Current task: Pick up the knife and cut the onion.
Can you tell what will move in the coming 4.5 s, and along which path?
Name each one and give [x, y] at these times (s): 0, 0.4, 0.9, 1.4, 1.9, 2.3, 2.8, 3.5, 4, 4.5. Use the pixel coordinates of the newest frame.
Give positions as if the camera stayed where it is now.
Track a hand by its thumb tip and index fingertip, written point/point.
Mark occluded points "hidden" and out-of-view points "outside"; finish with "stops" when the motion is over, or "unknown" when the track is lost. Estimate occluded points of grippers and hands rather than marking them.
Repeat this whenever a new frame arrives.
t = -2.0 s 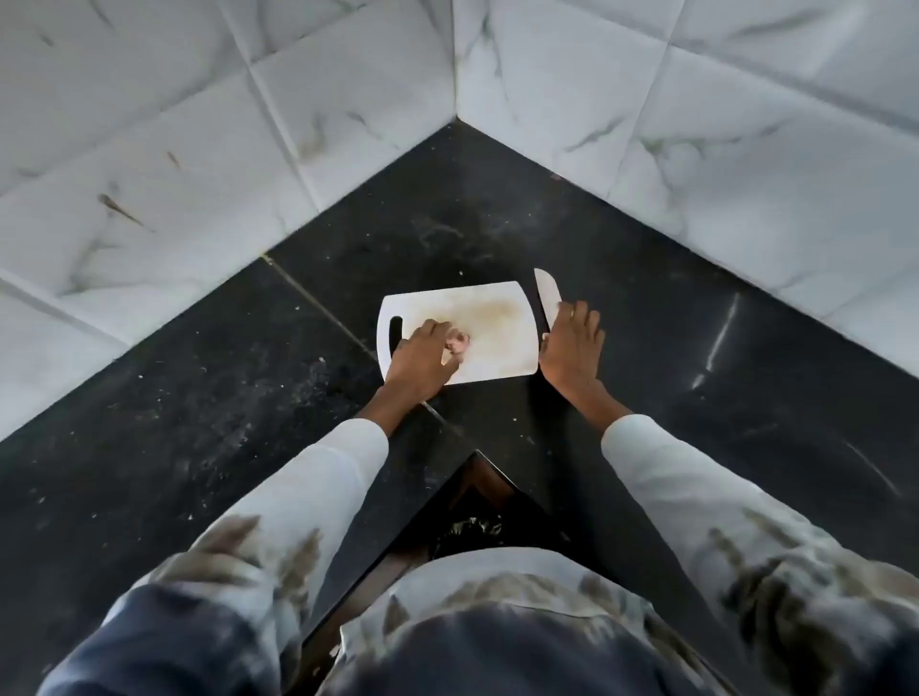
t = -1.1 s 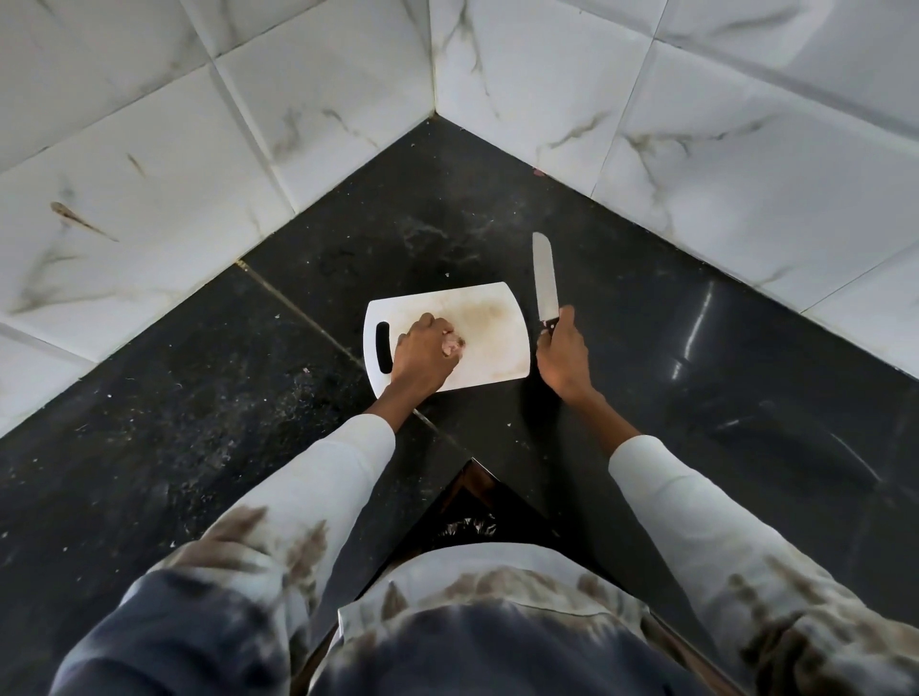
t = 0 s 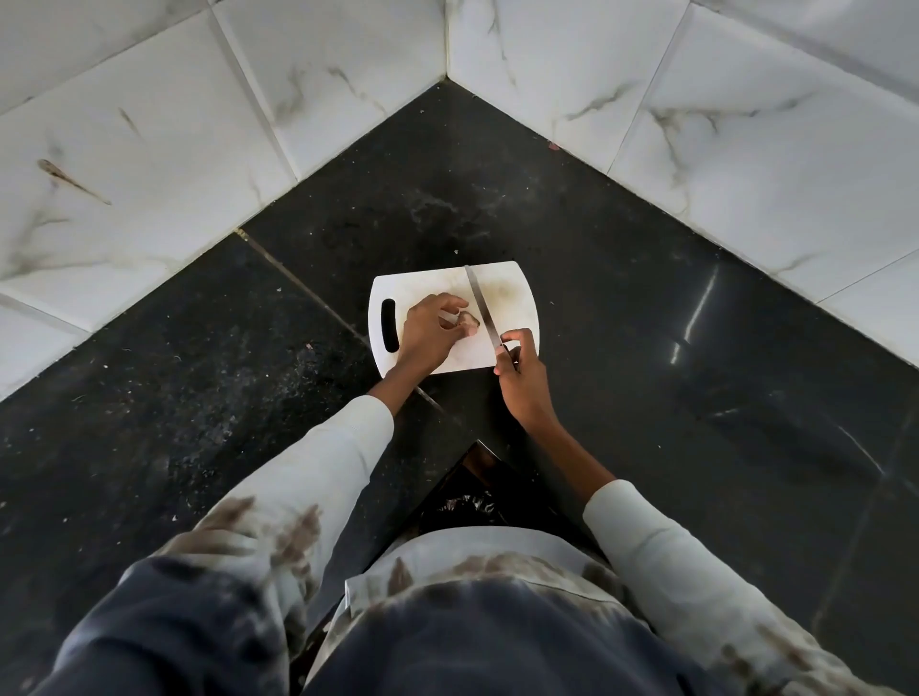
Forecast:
kitchen knife with black handle: [490, 326] [482, 322] [479, 318] [477, 318] [474, 317] [471, 311] [468, 301] [470, 305] [477, 325] [497, 319]
left hand: [473, 328]/[464, 310] [469, 329]/[460, 311] [469, 329]/[463, 313] [465, 331]/[463, 318] [452, 332]/[460, 322] stops
right hand: [501, 350]/[505, 340] [495, 348]/[498, 337] [491, 346]/[496, 336] [491, 352]/[496, 342] [487, 355]/[492, 339] [480, 346]/[486, 328] [481, 333]/[483, 315] [485, 337]/[487, 329] [490, 363]/[492, 352] [507, 350]/[512, 341]

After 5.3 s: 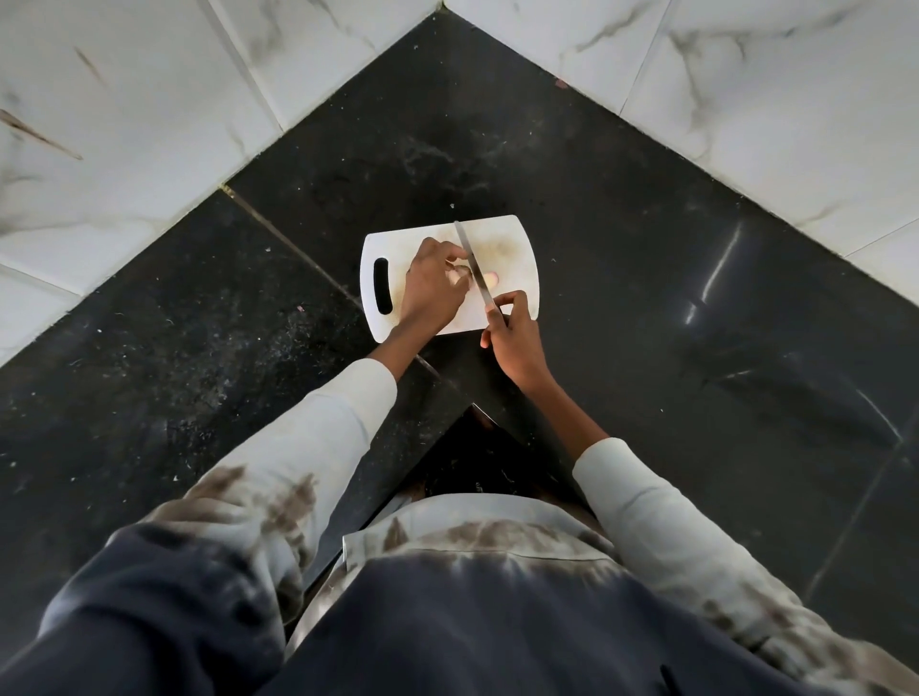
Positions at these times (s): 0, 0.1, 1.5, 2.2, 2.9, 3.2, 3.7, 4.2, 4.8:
kitchen knife with black handle: [478, 276] [477, 277] [465, 279] [460, 279] [469, 280] [461, 275] [459, 270] [470, 296] [483, 296]
left hand: [466, 278]/[464, 262] [468, 280]/[459, 263] [448, 289]/[448, 275] [440, 296]/[449, 285] [437, 300]/[448, 285] [438, 298]/[447, 284] stops
right hand: [491, 306]/[495, 306] [490, 308]/[494, 306] [480, 314]/[486, 301] [470, 310]/[475, 287] [487, 308]/[489, 302] [476, 301]/[478, 291] [476, 297]/[478, 289] [485, 335]/[487, 323] [495, 329]/[498, 324]

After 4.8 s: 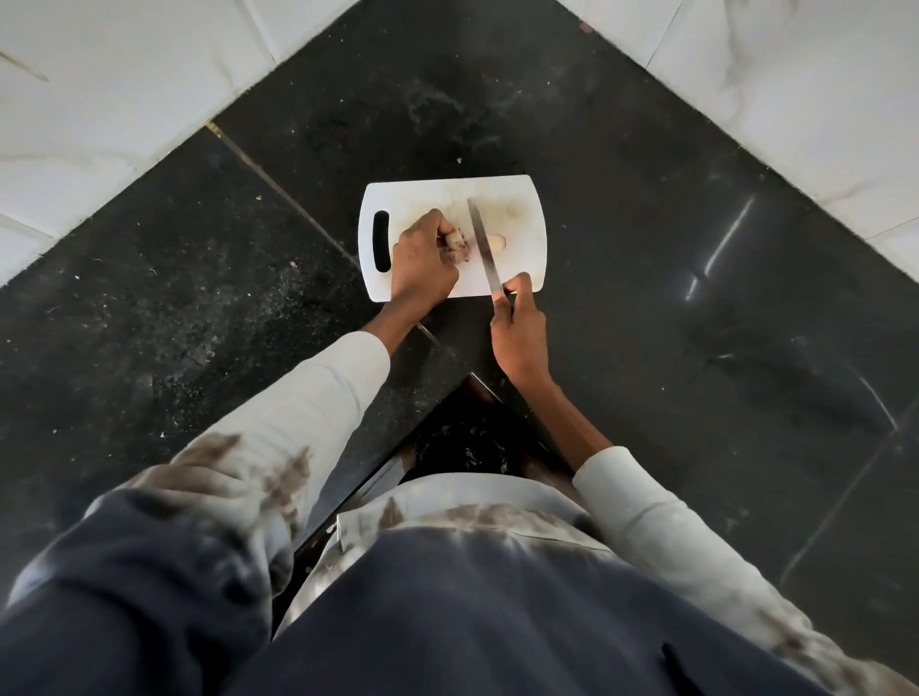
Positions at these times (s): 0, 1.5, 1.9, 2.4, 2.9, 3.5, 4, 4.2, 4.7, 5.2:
kitchen knife with black handle: [488, 261] [475, 267] [473, 258] [470, 258] [467, 252] [457, 265] [458, 262] [447, 263] [445, 265] [439, 254]
small red onion: [457, 245] [437, 263] [437, 263] [437, 264] [436, 259] [433, 258] [425, 255] [427, 256] [430, 259] [432, 261]
left hand: [447, 261]/[447, 242] [429, 215]/[416, 198] [404, 237]/[398, 208] [435, 253]/[425, 232] [440, 279]/[432, 249] [447, 275]/[437, 251] [431, 269]/[423, 248] [427, 271]/[423, 250] [415, 279]/[423, 257] [414, 275]/[426, 262]
right hand: [499, 297]/[502, 292] [489, 302]/[493, 302] [487, 297]/[492, 294] [483, 292]/[488, 288] [482, 290]/[489, 287] [473, 301]/[480, 298] [475, 302]/[479, 299] [464, 302]/[472, 298] [461, 304]/[466, 297] [452, 294]/[454, 280]

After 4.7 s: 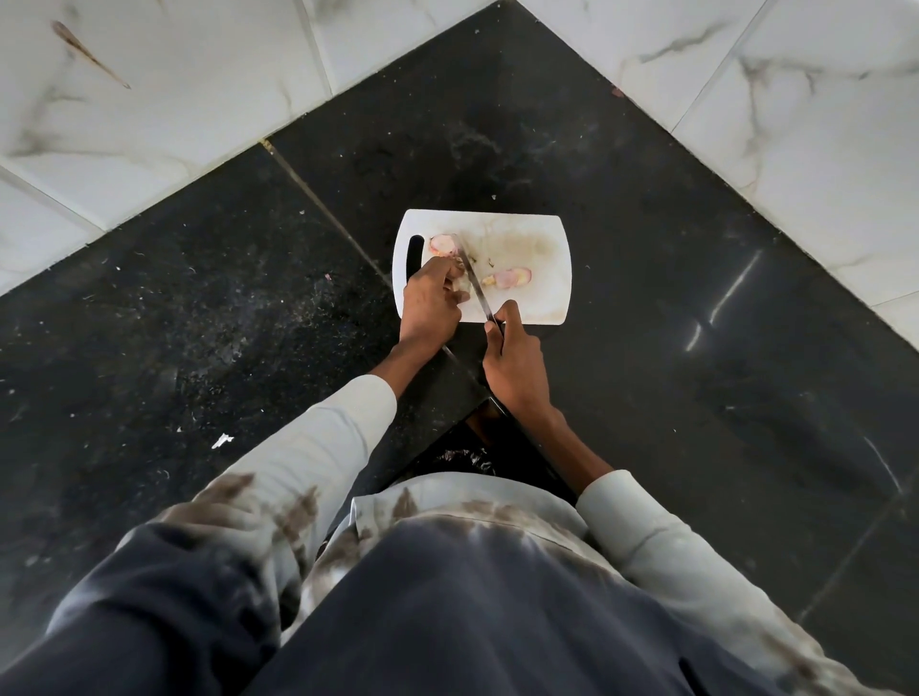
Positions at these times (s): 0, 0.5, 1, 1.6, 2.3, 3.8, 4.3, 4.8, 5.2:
kitchen knife with black handle: [478, 290] [474, 279] [474, 282] [471, 273] [493, 286] [507, 283] [503, 274] [501, 269] [500, 277]
small red onion: [459, 284] [461, 286] [463, 286] [467, 288] [463, 287] [477, 291] [473, 292] [477, 278] [478, 283]
left hand: [445, 301]/[455, 281] [444, 297]/[458, 286] [444, 296]/[457, 289] [451, 295]/[465, 278] [443, 305]/[455, 285] [473, 309]/[488, 275] [474, 303]/[476, 278] [483, 290]/[472, 267] [486, 292]/[478, 267]
right hand: [490, 328]/[495, 323] [482, 318]/[486, 306] [480, 318]/[482, 307] [475, 310]/[480, 293] [500, 320]/[505, 321] [519, 313]/[522, 319] [510, 303]/[514, 308] [512, 300]/[516, 302] [511, 312]/[516, 314]

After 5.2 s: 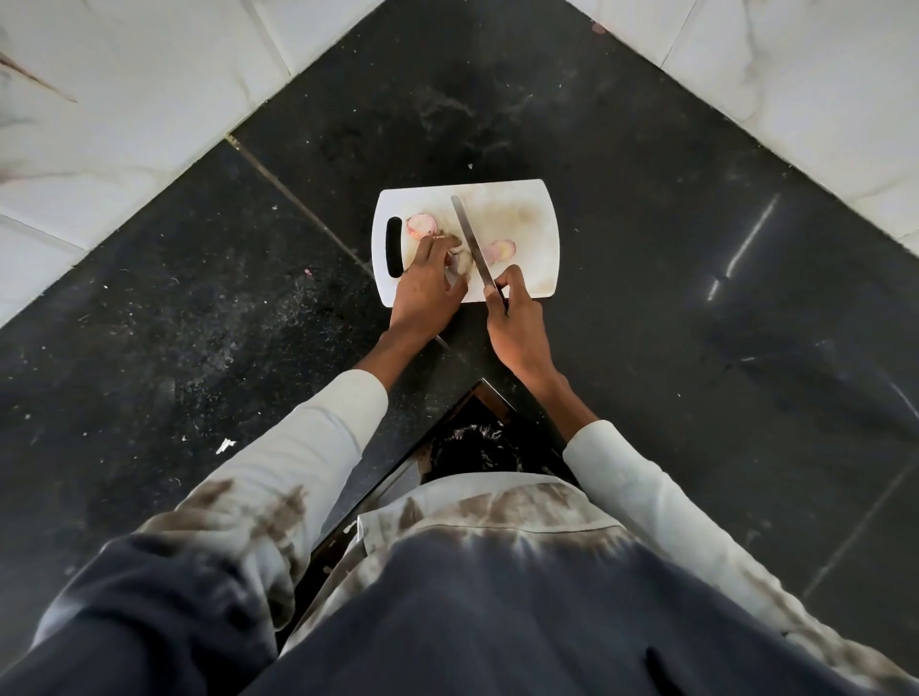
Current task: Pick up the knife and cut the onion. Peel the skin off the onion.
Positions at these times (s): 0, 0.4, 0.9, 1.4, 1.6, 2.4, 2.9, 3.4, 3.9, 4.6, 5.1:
kitchen knife with black handle: [477, 255] [481, 254] [479, 254] [488, 239] [482, 242] [461, 249] [462, 249] [458, 246] [465, 249] [473, 251] [544, 234]
left hand: [466, 271]/[456, 246] [467, 271]/[458, 246] [465, 273]/[456, 255] [459, 261]/[450, 239] [462, 268]/[454, 246] [456, 266]/[448, 250] [457, 259]/[450, 250] [452, 265]/[452, 263] [436, 270]/[449, 259] [439, 272]/[447, 251] [450, 268]/[452, 244]
right hand: [492, 291]/[498, 293] [493, 290]/[499, 291] [490, 288]/[497, 285] [500, 271]/[503, 274] [495, 273]/[499, 277] [480, 287]/[486, 279] [478, 288]/[482, 273] [470, 281]/[473, 259] [486, 283]/[487, 281] [485, 285]/[492, 281] [547, 280]/[557, 257]

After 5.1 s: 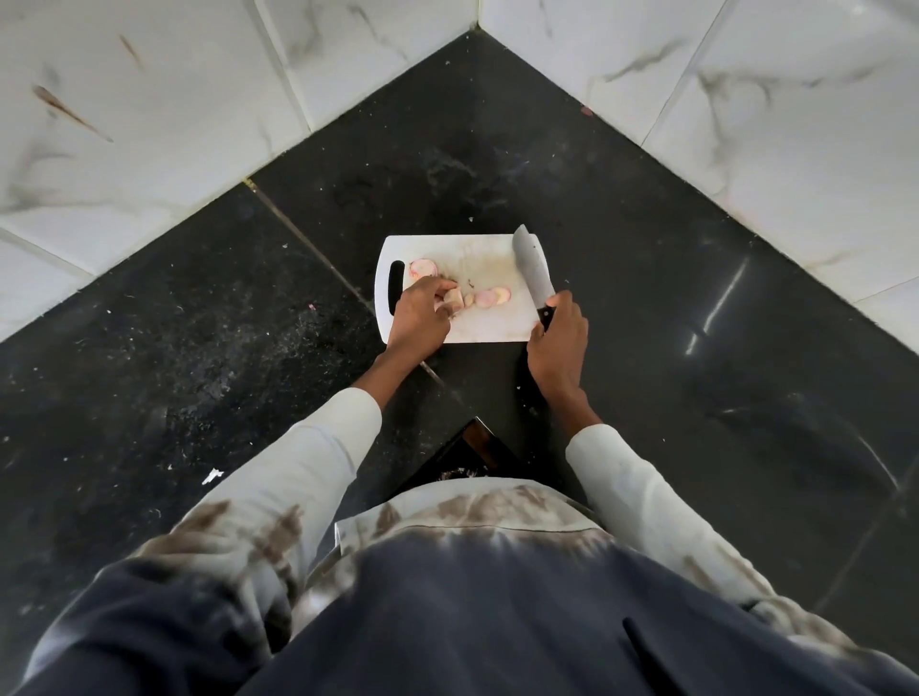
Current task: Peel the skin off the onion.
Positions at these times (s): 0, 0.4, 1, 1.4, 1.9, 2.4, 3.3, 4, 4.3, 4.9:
small red onion: [451, 299] [458, 286] [458, 283] [453, 281] [449, 280] [442, 281] [437, 275] [441, 285] stops
left hand: [450, 309]/[452, 288] [449, 293]/[452, 278] [445, 294]/[450, 280] [444, 288]/[445, 277] [449, 280]/[453, 280] [433, 284]/[448, 280] [434, 274]/[441, 275] [446, 275]/[443, 280] [443, 277]/[444, 283] [448, 286]/[446, 279]
right hand: [540, 324]/[550, 304] [541, 311]/[549, 299] [473, 276]/[476, 275] [475, 278]/[475, 278] [467, 279]/[474, 277] [470, 289]/[475, 282] [455, 271]/[458, 267] [453, 278]/[453, 281] [457, 278]/[458, 285] [454, 277]/[459, 274]

